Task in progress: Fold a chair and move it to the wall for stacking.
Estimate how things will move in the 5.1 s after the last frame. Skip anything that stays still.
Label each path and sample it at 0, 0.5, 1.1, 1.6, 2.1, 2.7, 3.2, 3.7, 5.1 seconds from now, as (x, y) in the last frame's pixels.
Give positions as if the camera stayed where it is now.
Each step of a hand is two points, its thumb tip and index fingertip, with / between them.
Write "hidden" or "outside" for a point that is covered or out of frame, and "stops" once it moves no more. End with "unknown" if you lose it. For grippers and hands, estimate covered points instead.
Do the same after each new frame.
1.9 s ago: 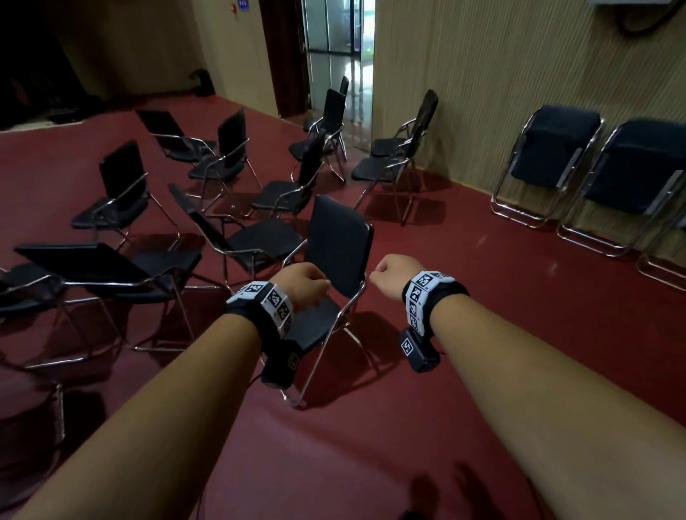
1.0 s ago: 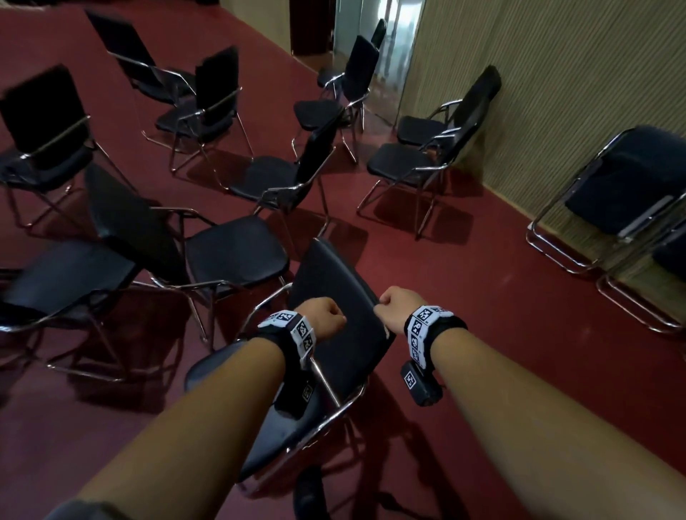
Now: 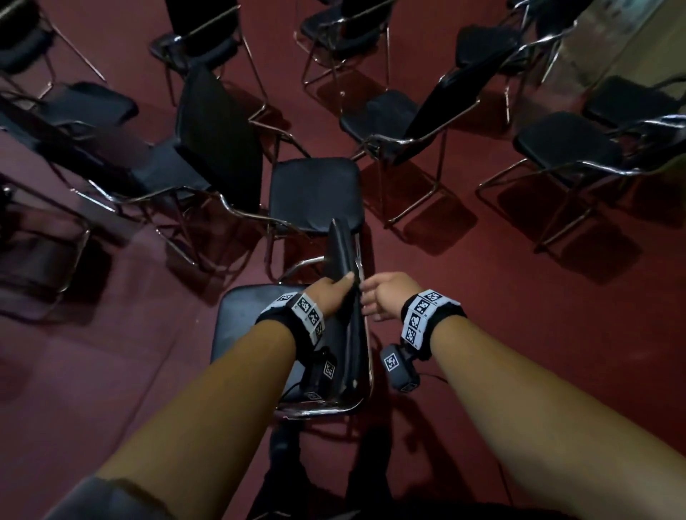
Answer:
black folding chair with chrome frame: (316, 332) (296, 335) (293, 335) (261, 338) (248, 337) (291, 333) (333, 326) (338, 331) (377, 311)
left hand: (357, 268)/(340, 291) (301, 280)/(285, 299) (288, 282)/(275, 294) (260, 293)/(248, 304) (244, 317)/(230, 295) (301, 303)/(300, 291) (344, 312)/(342, 304) (285, 326)/(257, 309) (359, 283)/(352, 279)
right hand: (374, 295)/(360, 292) (353, 313)/(358, 318) (339, 314)/(352, 325) (263, 283)/(263, 318) (203, 288)/(243, 307) (287, 279)/(302, 298) (367, 282)/(385, 292) (382, 277)/(405, 290) (407, 250)/(430, 273)

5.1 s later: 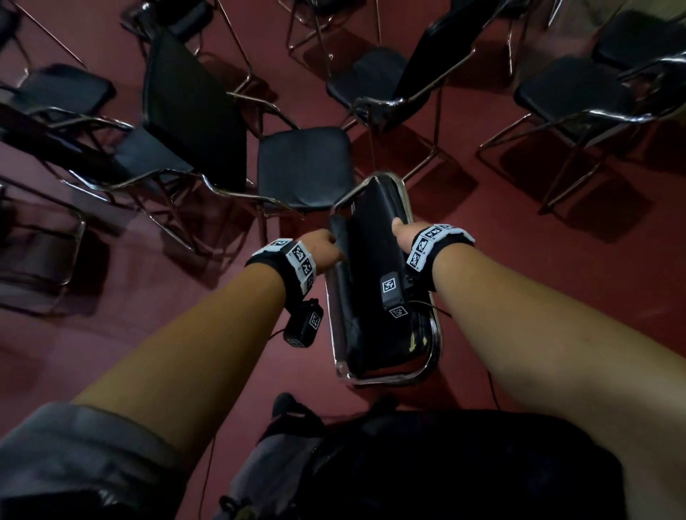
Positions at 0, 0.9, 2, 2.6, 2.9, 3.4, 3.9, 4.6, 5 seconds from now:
black folding chair with chrome frame: (373, 284) (403, 248) (623, 400) outside outside outside outside outside outside
left hand: (342, 257)/(337, 253) (392, 201)/(416, 176) (665, 372)/outside outside outside outside outside outside outside
right hand: (392, 218)/(419, 241) (418, 201)/(443, 216) outside outside outside outside outside outside outside

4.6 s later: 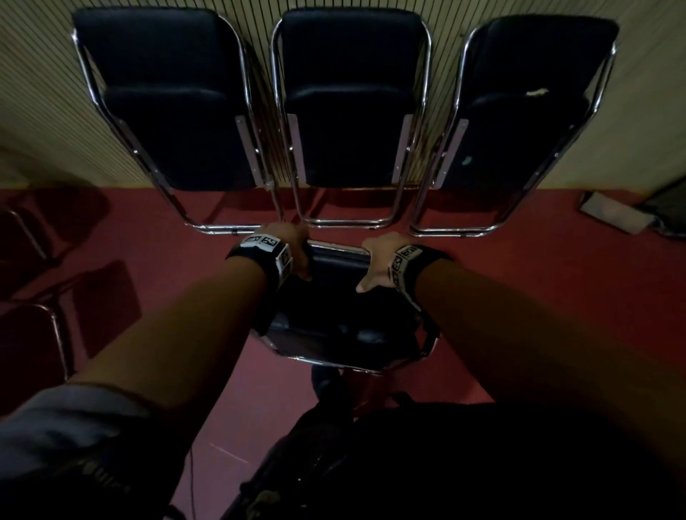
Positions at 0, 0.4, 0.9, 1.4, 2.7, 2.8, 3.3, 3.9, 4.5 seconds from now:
black folding chair with chrome frame: (343, 309) (341, 271) (374, 144) (372, 116) (320, 127) (320, 127) hidden hidden hidden
black folding chair with chrome frame: (30, 327) (30, 327) (30, 327) (30, 327) (30, 327) (30, 327) (30, 327) (30, 327) outside
left hand: (314, 282)/(306, 250) (308, 240)/(297, 222) (351, 117)/(332, 99) (351, 81)/(334, 62) (189, 95)/(186, 103) (145, 108)/(144, 118) outside outside outside
right hand: (356, 291)/(368, 249) (356, 242)/(361, 215) (386, 120)/(389, 102) (384, 79)/(390, 59) (192, 71)/(209, 76) (144, 86)/(162, 89) outside outside outside

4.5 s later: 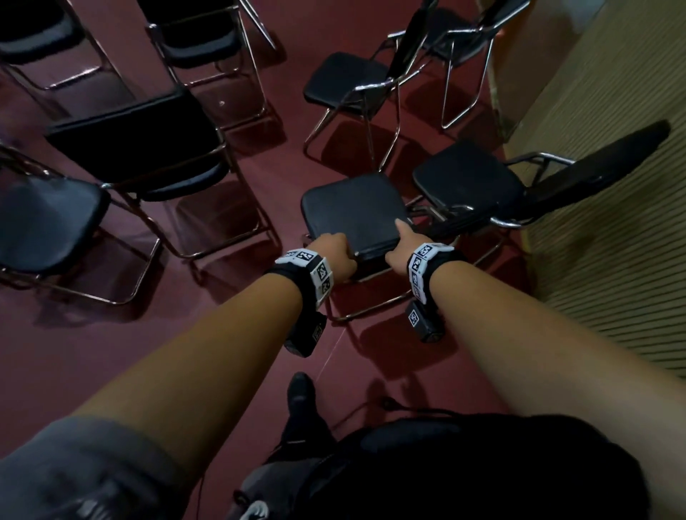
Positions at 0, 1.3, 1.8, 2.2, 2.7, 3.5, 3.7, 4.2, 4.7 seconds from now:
black folding chair with chrome frame: (370, 234) (371, 214) (371, 218) (371, 230) (368, 226) (362, 205) (361, 206) (365, 208) (382, 244)
left hand: (352, 262)/(344, 253) (378, 144)/(377, 137) (401, 157)/(392, 162) (406, 170)/(399, 171) (408, 158)/(397, 165) (389, 163)/(397, 148) (385, 165)/(397, 146) (382, 167)/(399, 169) (401, 212)/(425, 211)
right hand: (391, 255)/(392, 228) (410, 132)/(405, 135) (426, 184)/(418, 186) (406, 231)/(405, 243) (409, 228)/(405, 243) (416, 120)/(392, 151) (407, 115)/(396, 150) (408, 118)/(405, 159) (443, 188)/(441, 214)

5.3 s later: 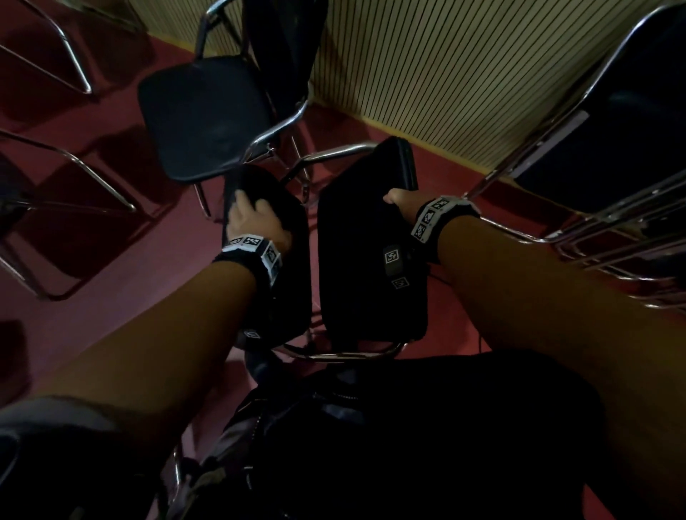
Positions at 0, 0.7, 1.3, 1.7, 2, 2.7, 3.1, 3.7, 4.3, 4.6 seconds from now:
black folding chair with chrome frame: (327, 257) (364, 254) (385, 237) (387, 220) (390, 223) (430, 256) (523, 322) outside outside outside
left hand: (287, 235)/(263, 209) (336, 245)/(331, 204) (347, 207)/(344, 183) (352, 150)/(366, 97) (382, 150)/(406, 118) (459, 223)/(475, 199) (570, 307)/(561, 268) outside outside outside
right hand: (383, 195)/(400, 204) (378, 183)/(414, 195) (390, 172)/(419, 183) (376, 158)/(409, 157) (391, 167)/(411, 161) (452, 249)/(483, 254) (551, 321)/(559, 314) outside outside outside

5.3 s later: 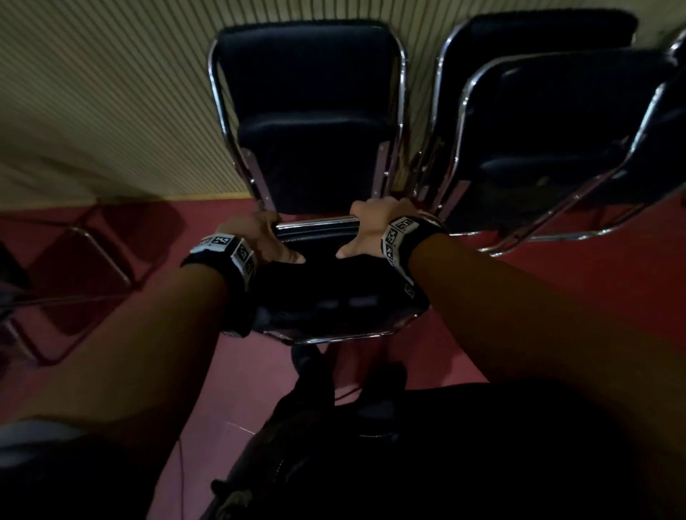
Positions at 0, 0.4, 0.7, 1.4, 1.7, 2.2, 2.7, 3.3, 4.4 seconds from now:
black folding chair with chrome frame: (332, 284) (311, 271) (319, 248) (325, 137) (322, 130) (327, 127) (326, 132) (312, 138) (142, 183)
left hand: (310, 265)/(286, 230) (303, 245)/(277, 213) (307, 231)/(280, 210) (298, 126)/(274, 106) (293, 111)/(266, 87) (291, 112)/(257, 82) (282, 111)/(247, 76) (274, 148)/(242, 121) outside
right hand: (334, 256)/(356, 224) (323, 239)/(349, 214) (331, 224)/(348, 199) (328, 120)/(343, 105) (325, 102)/(339, 88) (332, 90)/(337, 70) (333, 88)/(338, 66) (303, 94)/(302, 76) outside

